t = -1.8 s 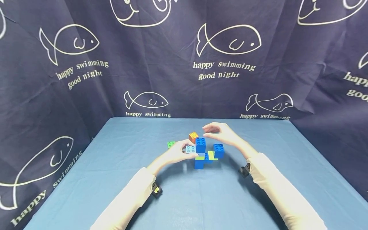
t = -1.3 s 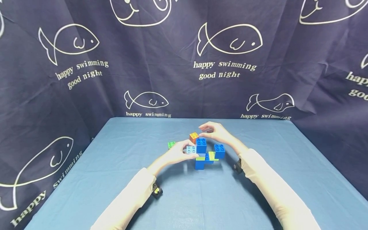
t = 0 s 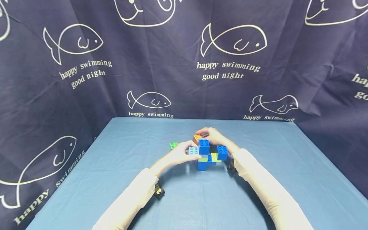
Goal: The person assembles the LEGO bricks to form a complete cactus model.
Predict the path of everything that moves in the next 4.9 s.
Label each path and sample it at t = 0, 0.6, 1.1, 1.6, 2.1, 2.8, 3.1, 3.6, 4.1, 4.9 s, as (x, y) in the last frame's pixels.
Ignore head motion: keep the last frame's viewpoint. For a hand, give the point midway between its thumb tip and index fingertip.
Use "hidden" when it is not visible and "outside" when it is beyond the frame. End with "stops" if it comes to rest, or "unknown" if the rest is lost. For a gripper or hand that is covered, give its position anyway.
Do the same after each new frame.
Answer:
orange-yellow LEGO brick: (197, 139) (199, 139) (201, 138) (206, 136) (210, 134) (212, 132) (211, 133) (207, 136) stops
right hand: (202, 137) (204, 140) (206, 138) (210, 137) (213, 134) (216, 130) (215, 130) (211, 134) (210, 136) (210, 138)

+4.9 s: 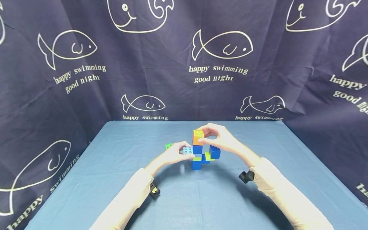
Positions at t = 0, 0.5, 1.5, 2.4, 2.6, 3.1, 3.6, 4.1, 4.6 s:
left hand: (197, 154) (197, 154) (196, 153) (197, 154) (197, 154) (196, 154) (197, 153) (191, 151) (180, 144)

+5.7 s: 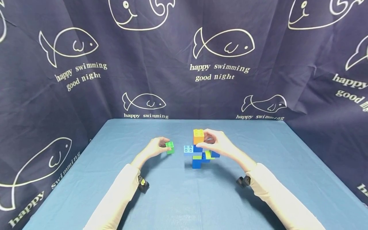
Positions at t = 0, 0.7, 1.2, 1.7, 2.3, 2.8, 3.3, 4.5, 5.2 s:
green LEGO brick: (170, 148) (171, 147) (171, 146) (172, 145) (174, 142) (180, 142) (184, 143) stops
left hand: (173, 145) (174, 146) (175, 145) (176, 143) (177, 141) (182, 141) (186, 142) stops

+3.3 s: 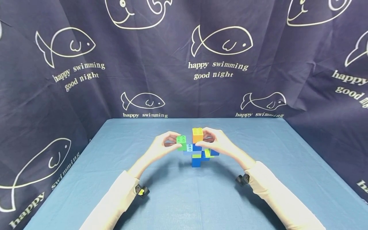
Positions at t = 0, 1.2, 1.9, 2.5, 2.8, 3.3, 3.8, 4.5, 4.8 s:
orange-yellow LEGO brick: (198, 135) (198, 135) (197, 135) (197, 135) (197, 135) (194, 134) (192, 132) (192, 130) (192, 129)
right hand: (200, 141) (200, 141) (200, 140) (200, 141) (199, 139) (196, 139) (205, 146) (209, 152) (209, 150)

